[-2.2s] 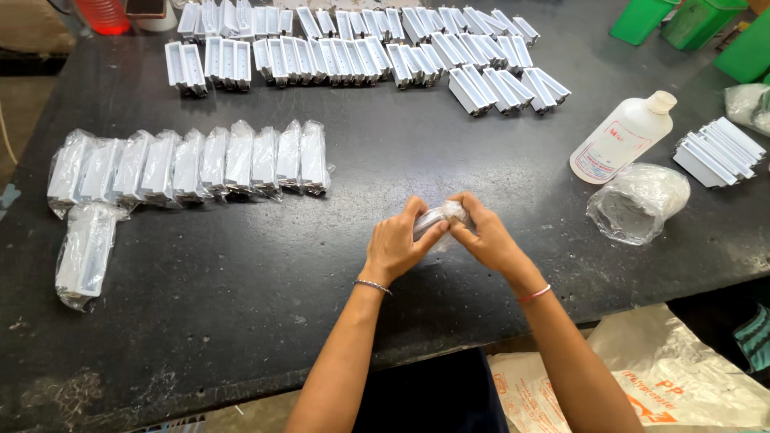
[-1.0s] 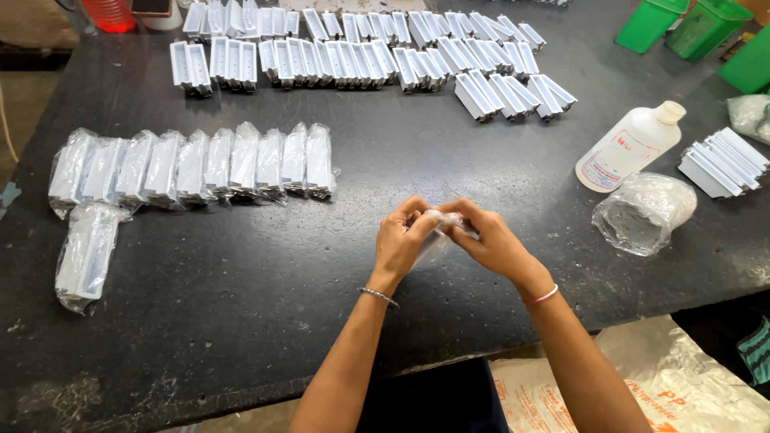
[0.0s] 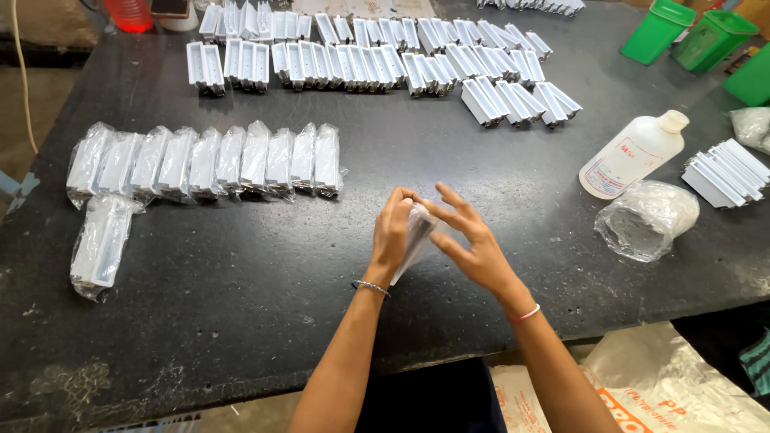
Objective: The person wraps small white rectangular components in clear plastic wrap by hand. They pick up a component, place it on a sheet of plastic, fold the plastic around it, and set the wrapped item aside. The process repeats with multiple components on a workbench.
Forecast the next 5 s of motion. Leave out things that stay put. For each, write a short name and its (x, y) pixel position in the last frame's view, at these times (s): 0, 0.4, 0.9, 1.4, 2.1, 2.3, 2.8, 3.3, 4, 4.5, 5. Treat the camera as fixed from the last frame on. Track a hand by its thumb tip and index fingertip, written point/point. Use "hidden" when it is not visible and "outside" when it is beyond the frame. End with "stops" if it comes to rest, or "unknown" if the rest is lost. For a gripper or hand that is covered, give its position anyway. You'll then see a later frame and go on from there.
white component in clear plastic wrap: (415, 236) (419, 233) (438, 235) (457, 248) (446, 240) (446, 241) (475, 244) (499, 255) (474, 253) (457, 274) (447, 269)
left hand: (406, 202)/(418, 207) (406, 191)/(414, 199) (430, 205)/(433, 207) (459, 253)/(452, 226) (441, 214)/(446, 225) (432, 203)/(440, 202) (475, 272)/(474, 216) (497, 284)/(484, 224) (482, 279)/(462, 231) (467, 287)/(451, 247) (453, 283)/(450, 261)
right hand: (433, 239)/(426, 206) (483, 227)/(472, 216) (462, 252)/(482, 210) (522, 219)/(515, 222) (463, 226)/(465, 217) (491, 224)/(487, 220) (494, 240)/(498, 231) (495, 260)/(499, 245) (484, 258)/(480, 252) (474, 281)/(468, 250) (463, 272)/(465, 251)

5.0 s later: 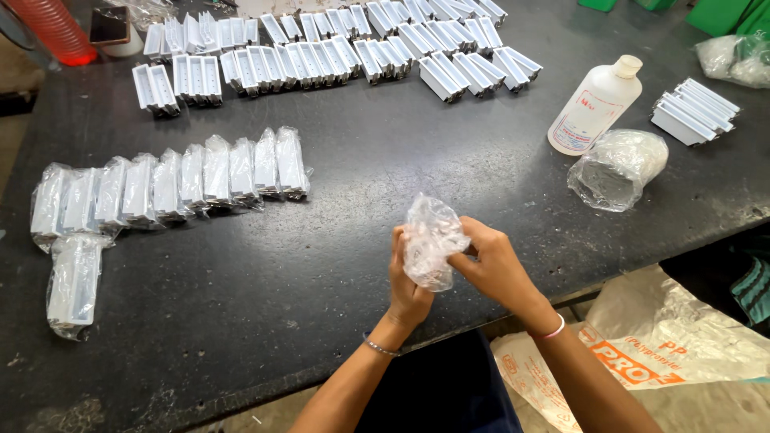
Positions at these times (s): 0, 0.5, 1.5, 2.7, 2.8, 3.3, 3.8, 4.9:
white component in clear plastic wrap: (430, 250) (420, 257) (415, 263) (413, 290) (412, 291) (406, 281) (427, 272) (423, 277)
left hand: (436, 263)/(431, 242) (424, 250)/(410, 239) (428, 264)/(413, 234) (421, 285)/(411, 262) (416, 288)/(419, 265) (422, 318)/(411, 250) (424, 293)/(430, 282) (421, 284)/(407, 246)
right hand: (446, 251)/(445, 230) (436, 253)/(429, 233) (439, 264)/(427, 242) (437, 281)/(418, 256) (434, 279)/(417, 260) (426, 275)/(418, 259) (426, 269)/(421, 255) (433, 271)/(420, 256)

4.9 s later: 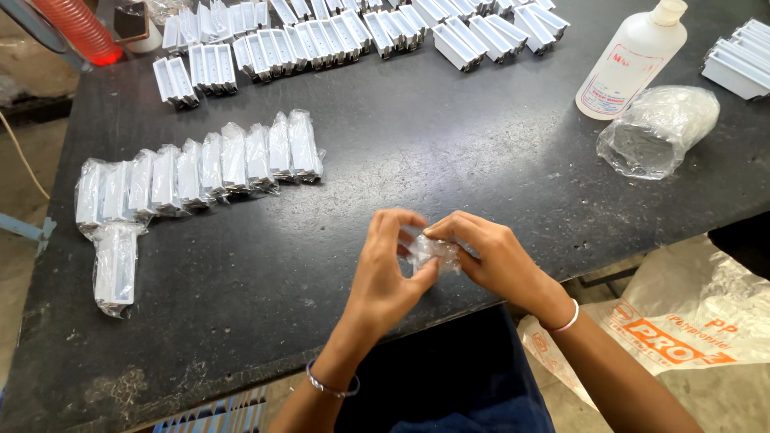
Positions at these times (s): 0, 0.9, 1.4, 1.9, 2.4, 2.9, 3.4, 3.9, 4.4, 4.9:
white component in clear plastic wrap: (432, 254) (431, 262) (428, 248) (427, 241) (235, 202) (177, 227) (156, 257) hidden hidden hidden
left hand: (435, 261)/(420, 223) (433, 255)/(421, 218) (439, 275)/(420, 203) (463, 261)/(430, 214) (262, 223)/(223, 199) (198, 243)/(159, 222) (444, 183)/(436, 149) (422, 186)/(424, 176) (429, 194)/(433, 185) (425, 191)/(428, 188)
right hand: (448, 248)/(434, 233) (453, 277)/(427, 249) (449, 251)/(435, 234) (445, 241)/(438, 229) (480, 230)/(473, 210) (474, 246)/(468, 233) (459, 265)/(456, 255) (492, 219)/(490, 199) (614, 133)/(666, 116) (635, 121)/(686, 115)

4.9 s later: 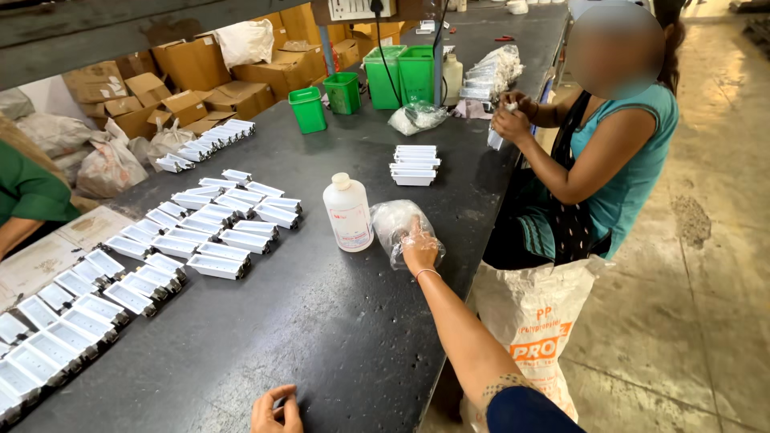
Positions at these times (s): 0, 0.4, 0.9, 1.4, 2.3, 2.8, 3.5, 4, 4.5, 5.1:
clear bag of plastic wraps: (403, 231) (405, 254) (314, 365) (313, 381) (304, 381) (322, 374) (333, 275) stops
clear plastic sheet: hidden hidden hidden hidden (352, 343) (369, 308) (371, 343) (371, 345) (290, 395) (309, 395)
left hand: (290, 389)/(291, 384) (291, 390)/(289, 382) (345, 381)/(326, 355) (314, 385)/(309, 364) (306, 390)/(301, 373) (315, 384)/(305, 365) (308, 297)/(303, 274) (285, 379)/(287, 364) (274, 403)/(268, 380) outside/(280, 423)
right hand: (394, 226)/(416, 205) (392, 254)/(410, 247) (325, 351)/(326, 345) (339, 405)/(345, 393) (398, 328)/(402, 323) (411, 309)/(408, 297) (424, 304)/(419, 321) (419, 303)/(414, 317) (320, 349)/(311, 356) (346, 341)/(345, 339)

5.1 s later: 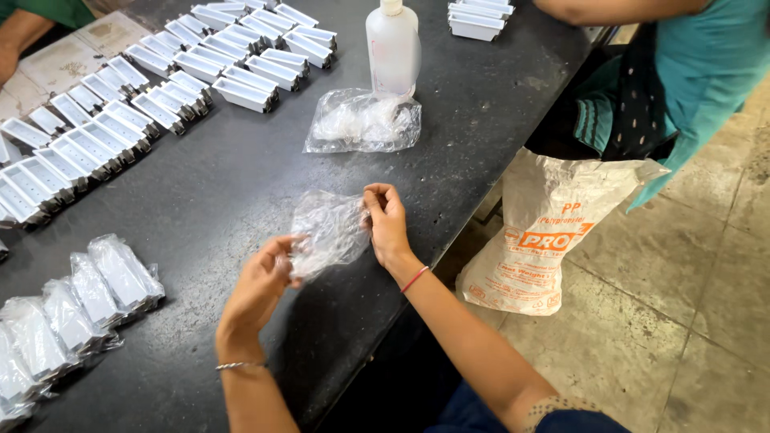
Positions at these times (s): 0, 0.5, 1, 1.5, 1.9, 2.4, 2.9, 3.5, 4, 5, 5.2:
clear plastic sheet: (328, 231) (235, 263) (274, 268) (316, 220) (280, 238) (299, 219) (302, 213) (319, 216) (328, 210) (301, 273) (281, 279)
left hand: (287, 260)/(301, 247) (182, 248)/(189, 247) (225, 230)/(221, 239) (246, 231)/(245, 225) (198, 240)/(210, 243) (230, 224)/(232, 216) (237, 221)/(240, 215) (243, 223)/(247, 222) (263, 219)/(268, 222) (237, 250)/(242, 253) (209, 258)/(214, 260)
right hand: (367, 193)/(367, 191) (325, 214)/(314, 213) (305, 260)/(304, 246) (373, 192)/(377, 186) (380, 186)/(373, 194) (351, 212)/(360, 197) (353, 196)/(358, 185) (355, 205)/(332, 189) (332, 234)/(316, 232) (335, 281)/(298, 235) (336, 283)/(303, 223)

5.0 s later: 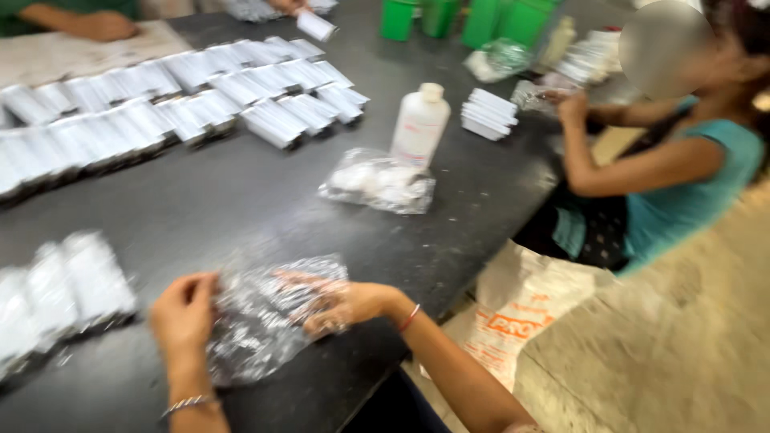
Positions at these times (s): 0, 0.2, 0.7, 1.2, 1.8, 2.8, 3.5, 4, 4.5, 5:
clear bag of plastic wraps: (378, 182) (378, 182) (378, 182) (378, 182) (373, 214) (358, 215) (367, 210) (363, 166) stops
clear plastic sheet: (274, 315) (251, 317) (253, 284) (241, 265) (212, 266) (194, 253) (241, 214) (229, 218) (229, 218) (219, 213)
white plastic bottle: (420, 126) (420, 126) (420, 126) (420, 126) (420, 126) (420, 126) (420, 126) (420, 126) (415, 123) (403, 86)
left hand: (211, 276)/(214, 280) (176, 278)/(180, 282) (200, 278)/(195, 289) (209, 264)/(195, 256) (290, 280)/(270, 254) (230, 275)/(235, 268) (270, 219)/(269, 210) (257, 224)/(257, 216) (259, 224)/(258, 219) (264, 246)/(268, 237)
right hand: (315, 331)/(284, 274) (315, 333)/(294, 262) (315, 307)/(317, 237) (284, 292)/(306, 229) (338, 235)/(344, 208) (334, 241)/(344, 214) (366, 232)/(371, 210) (384, 156)/(399, 144) (410, 112)/(468, 83) (411, 73)/(456, 47)

